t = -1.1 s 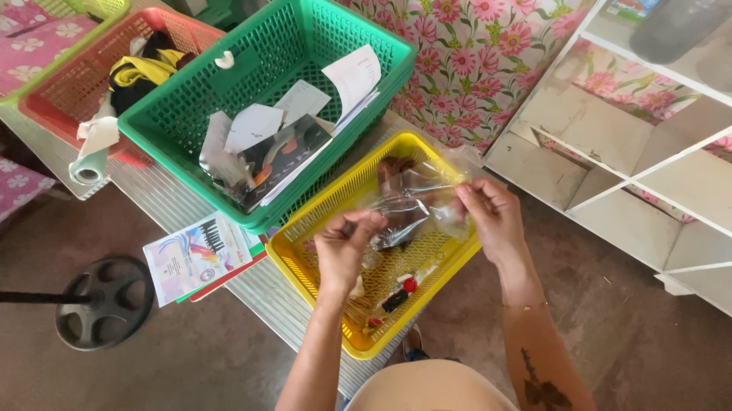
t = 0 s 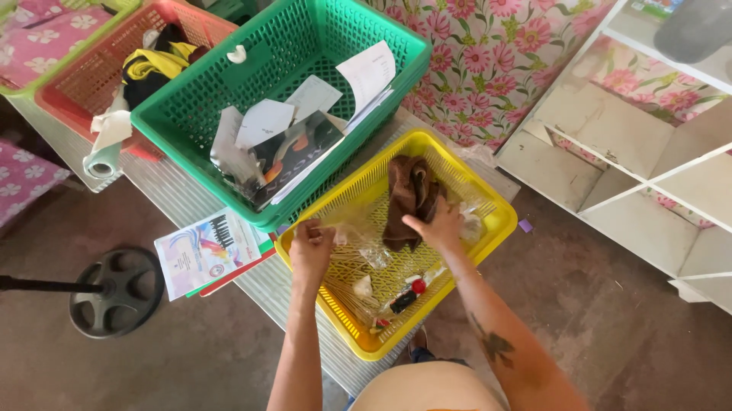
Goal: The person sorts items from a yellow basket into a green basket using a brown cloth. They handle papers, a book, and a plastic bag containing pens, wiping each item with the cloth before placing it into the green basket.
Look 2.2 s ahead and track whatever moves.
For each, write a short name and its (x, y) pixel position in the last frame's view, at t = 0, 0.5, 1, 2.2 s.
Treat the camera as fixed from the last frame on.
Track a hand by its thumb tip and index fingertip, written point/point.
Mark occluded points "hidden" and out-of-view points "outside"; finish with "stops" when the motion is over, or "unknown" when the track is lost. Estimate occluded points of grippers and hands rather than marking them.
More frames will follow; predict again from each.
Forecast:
clear plastic bag: (357, 234) (371, 229) stops
brown cloth: (409, 200) (425, 159) (541, 166) (527, 169)
small round red item: (419, 285) (419, 285) (419, 285) (370, 258)
left hand: (333, 231)/(321, 224) (351, 221)/(340, 207) (406, 270)/(408, 269) (369, 242)/(375, 252)
right hand: (397, 217)/(436, 197) (457, 138)/(462, 138) (578, 152)/(596, 148) (540, 162)/(557, 152)

